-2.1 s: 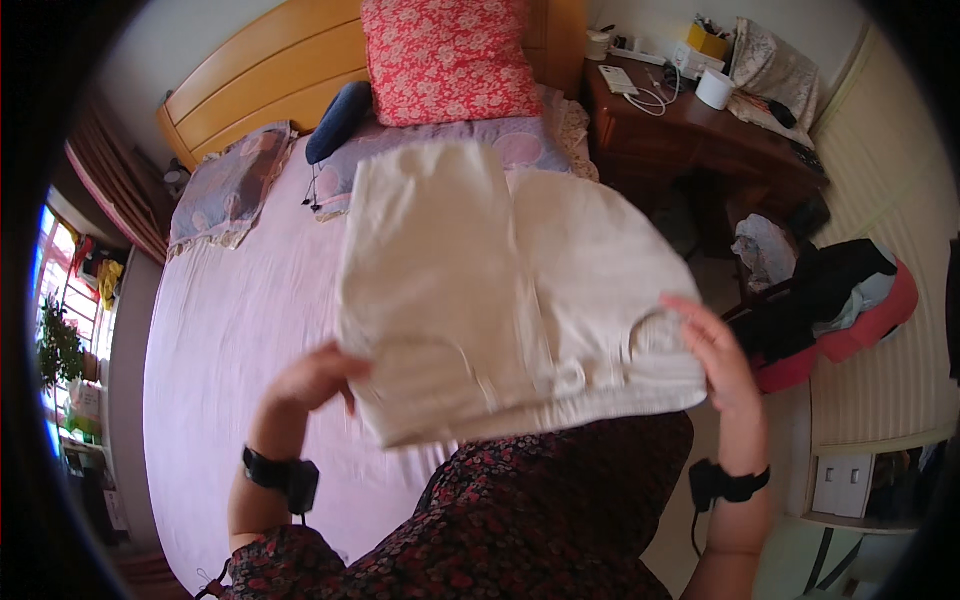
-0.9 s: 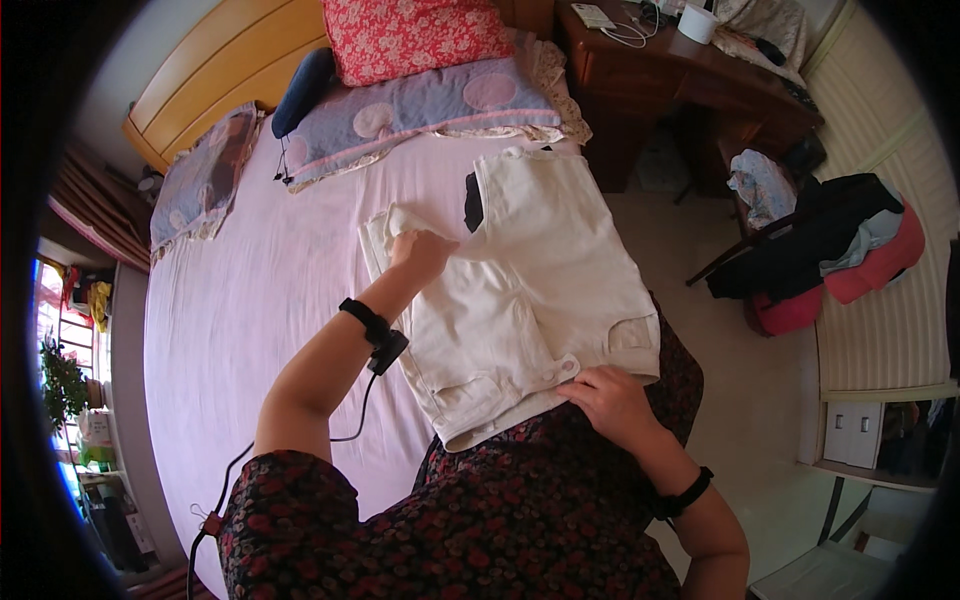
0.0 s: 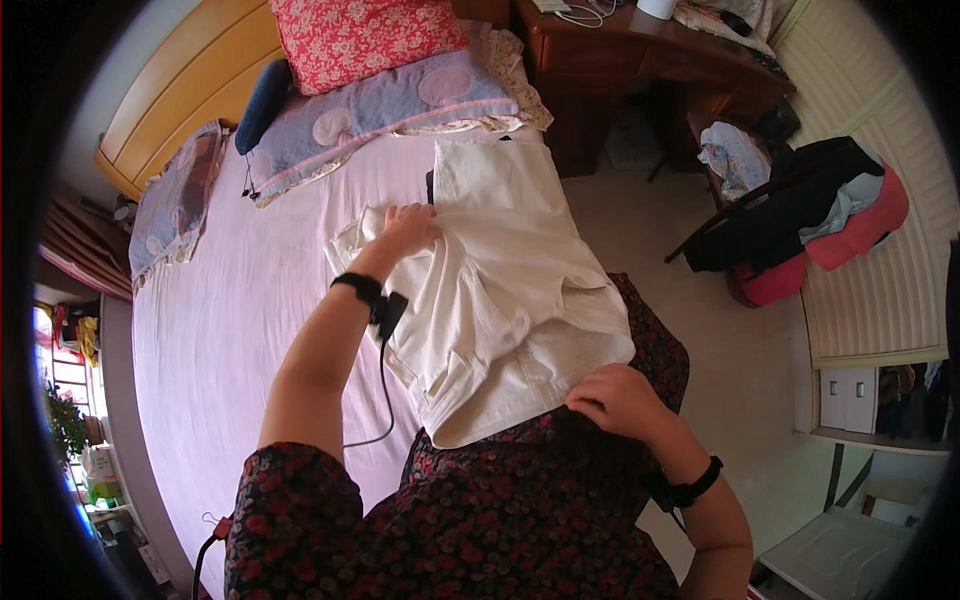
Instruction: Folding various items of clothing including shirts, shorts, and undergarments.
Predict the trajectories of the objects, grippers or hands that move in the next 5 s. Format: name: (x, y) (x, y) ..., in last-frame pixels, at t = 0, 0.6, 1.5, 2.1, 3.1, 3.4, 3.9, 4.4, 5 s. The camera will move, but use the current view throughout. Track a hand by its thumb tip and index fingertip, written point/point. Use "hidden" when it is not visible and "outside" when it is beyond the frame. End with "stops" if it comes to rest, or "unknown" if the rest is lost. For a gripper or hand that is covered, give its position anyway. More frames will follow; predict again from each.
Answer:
white shorts: (487, 285) (490, 291) (489, 286) (479, 290) (486, 288) (483, 287) (483, 287) (426, 298) (418, 324)
left hand: (438, 232)/(432, 216) (446, 431)/(454, 419) (360, 253)/(349, 252) (313, 279)/(314, 280) (391, 218)/(384, 190) (449, 276)/(452, 243) (422, 224)/(425, 215) (322, 290)/(370, 304) (354, 324)/(365, 322)
right hand: (581, 412)/(580, 404) (664, 333)/(638, 307) (517, 378)/(492, 377) (516, 387)/(493, 382) (527, 387)/(509, 371) (623, 315)/(643, 292) (624, 296)/(622, 277) (448, 380)/(416, 332) (515, 413)/(488, 411)

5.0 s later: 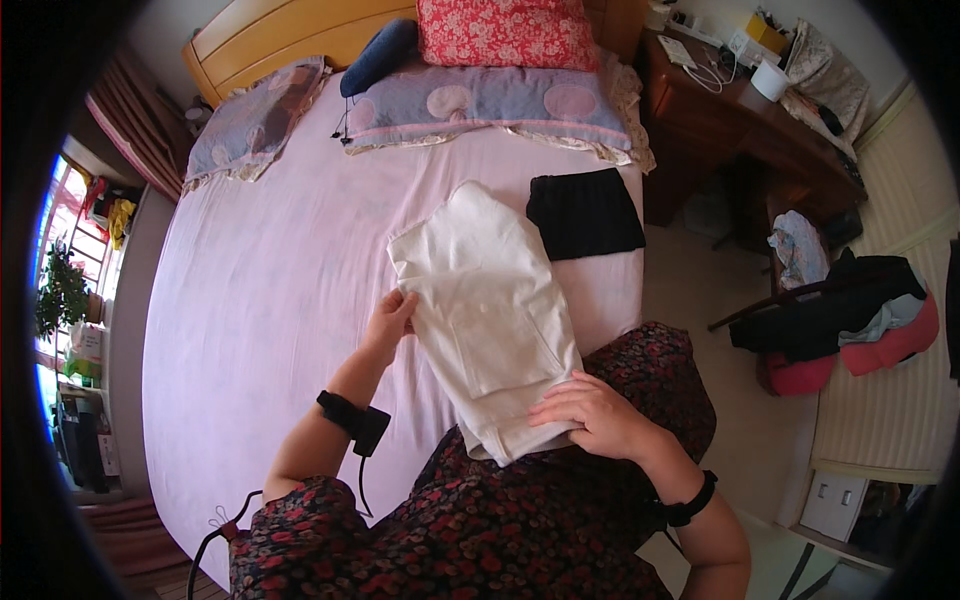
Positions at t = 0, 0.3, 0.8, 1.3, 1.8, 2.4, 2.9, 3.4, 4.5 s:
white shorts: (487, 318) (489, 318) (533, 232) (616, 295) (623, 91) (575, 243) (588, 243) stops
left hand: (419, 298)/(428, 299) (426, 323)/(433, 327) (511, 180)/(543, 173) (511, 201)/(528, 176) (518, 101)/(528, 108) (517, 222)/(522, 219) (516, 221)/(507, 185) (547, 290)/(547, 233) (535, 309)/(533, 239)
right hand: (565, 429)/(540, 420) (572, 392)/(562, 385) (628, 336)/(640, 280) (742, 290)/(719, 259) (715, 158)/(697, 158) (635, 238)/(645, 238) (627, 226)/(641, 197) (658, 276)/(665, 258) (919, 359)/(916, 353)

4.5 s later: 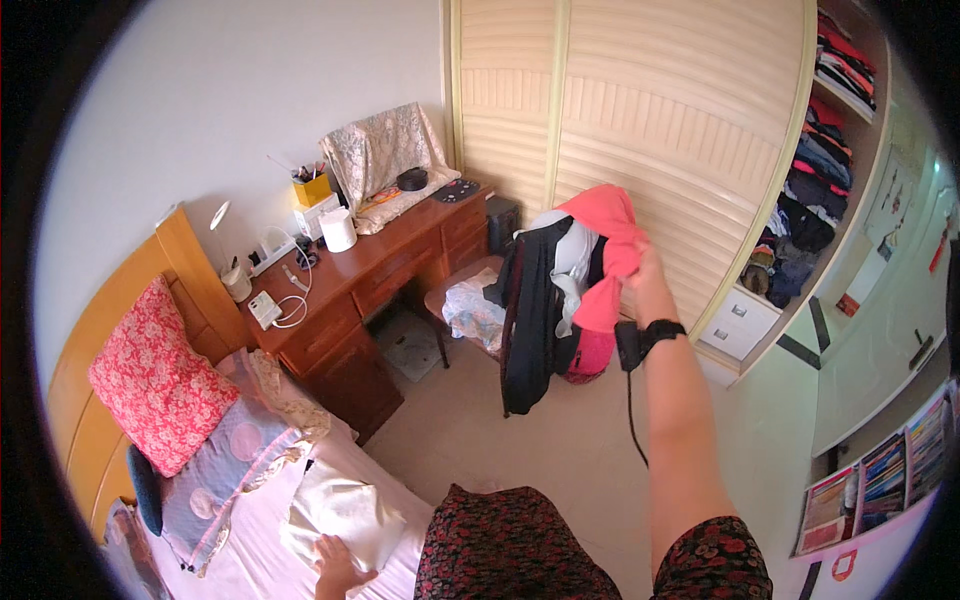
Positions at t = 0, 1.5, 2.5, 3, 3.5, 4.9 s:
coral pink T-shirt: (612, 247) (456, 411) (371, 518) (409, 534) (399, 582) (388, 532)
left hand: (380, 577)/(330, 540) (280, 473)/(282, 458) (167, 494)/(164, 480) (418, 582)/(417, 582) (250, 559)/(262, 556) (326, 568)/(336, 556)
right hand: (633, 230)/(626, 228) (614, 175)/(598, 179) (580, 342)/(572, 349) (535, 433)/(522, 433) (570, 432)/(555, 433) (459, 397)/(444, 404)

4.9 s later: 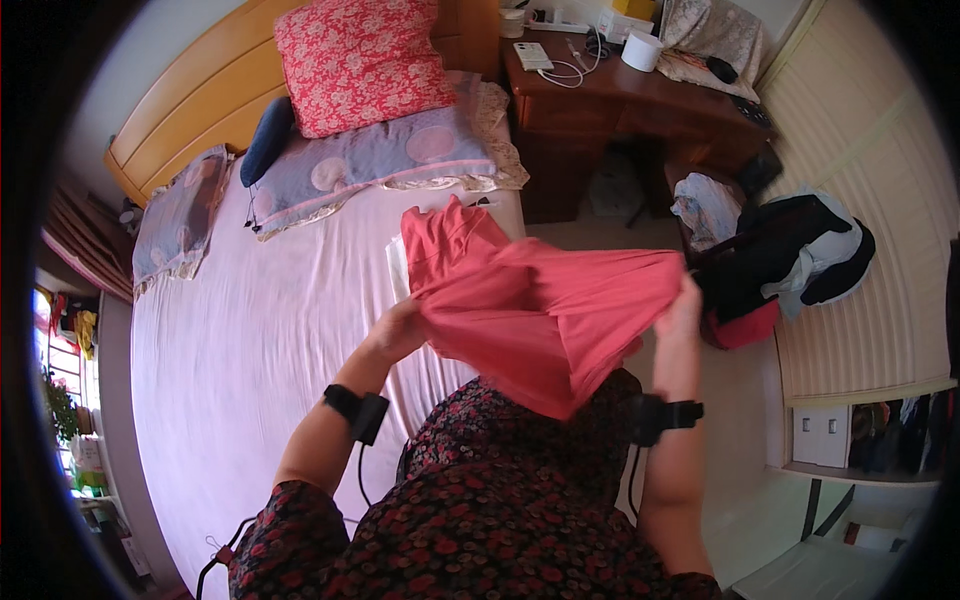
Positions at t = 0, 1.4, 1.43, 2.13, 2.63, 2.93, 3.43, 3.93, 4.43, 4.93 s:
coral pink T-shirt: (540, 312) (602, 329) (600, 329) (619, 313) (669, 315) (649, 318) (658, 313) (717, 312) (600, 367) (577, 382)
left hand: (429, 299)/(447, 296) (536, 298)/(543, 280) (542, 268)/(558, 261) (575, 227)/(591, 221) (606, 276)/(618, 261) (622, 233)/(659, 238) (633, 265)/(657, 250) (584, 237)/(636, 208) (509, 243)/(516, 234) (531, 367)/(532, 347)
right hand: (680, 262)/(661, 255) (707, 292)/(697, 260) (703, 298)/(695, 265) (695, 339)/(693, 315) (752, 296)/(749, 258) (733, 307)/(730, 296) (746, 291)/(739, 288) (878, 233)/(862, 220) (731, 380)/(722, 384) (675, 413)/(684, 413)

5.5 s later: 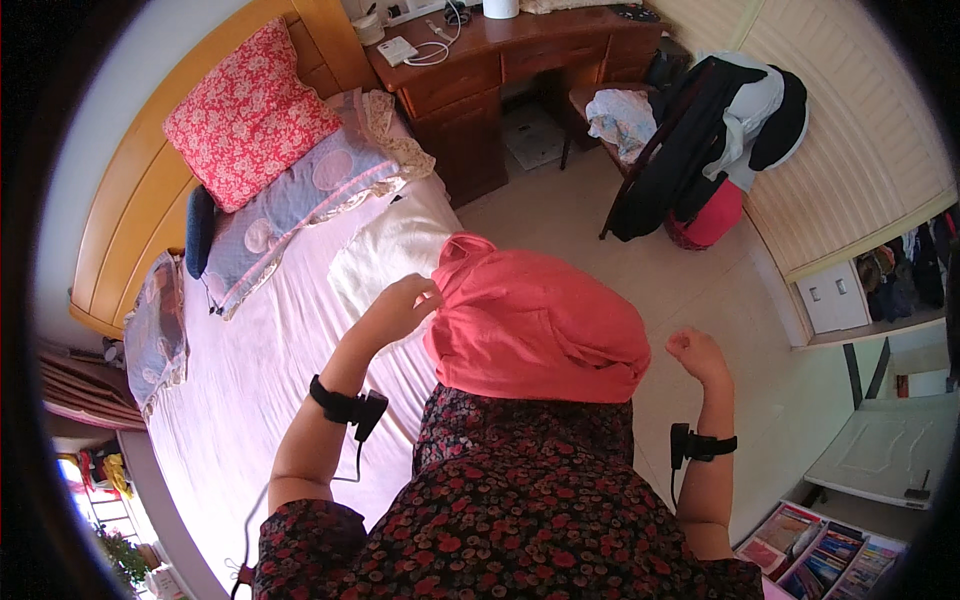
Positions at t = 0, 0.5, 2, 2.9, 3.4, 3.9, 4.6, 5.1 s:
coral pink T-shirt: (533, 322) (517, 323) (514, 309) (511, 306) (542, 291) (524, 313) (532, 323) (503, 309)
left hand: (438, 299)/(435, 298) (442, 356)/(440, 356) (504, 331)/(501, 323) (506, 337)/(522, 307) (478, 303)/(503, 263) (417, 339)/(419, 340) (438, 385)/(424, 393) (348, 290)/(363, 294)
right hand: (671, 347)/(677, 346) (532, 329)/(539, 324) (588, 301)/(559, 271) (530, 357)/(515, 257) (610, 249)/(605, 207) (602, 279)/(602, 237) (638, 317)/(631, 280) (609, 318)/(601, 300)

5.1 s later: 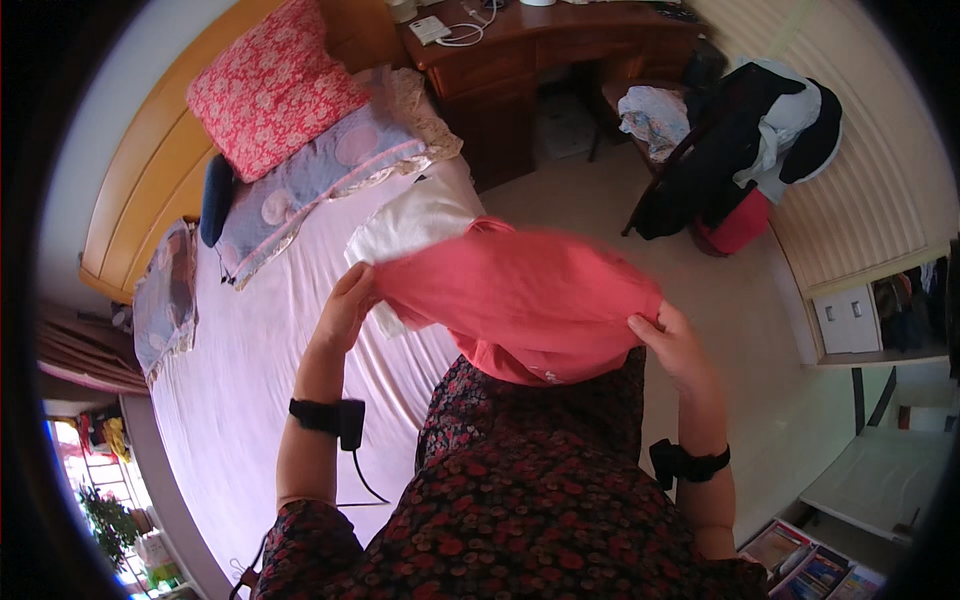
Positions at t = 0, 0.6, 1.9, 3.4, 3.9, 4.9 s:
coral pink T-shirt: (525, 300) (542, 310) (508, 300) (524, 318) (518, 313) (537, 315)
left hand: (367, 268)/(382, 273) (553, 324)/(558, 287) (501, 262)/(508, 234) (425, 330)/(430, 329) (456, 334)/(465, 314) (472, 312)/(468, 318)
right hand: (633, 318)/(626, 300) (585, 291)/(575, 283) (586, 297)/(581, 291) (688, 360)/(689, 350) (611, 313)/(618, 299) (701, 328)/(699, 326)

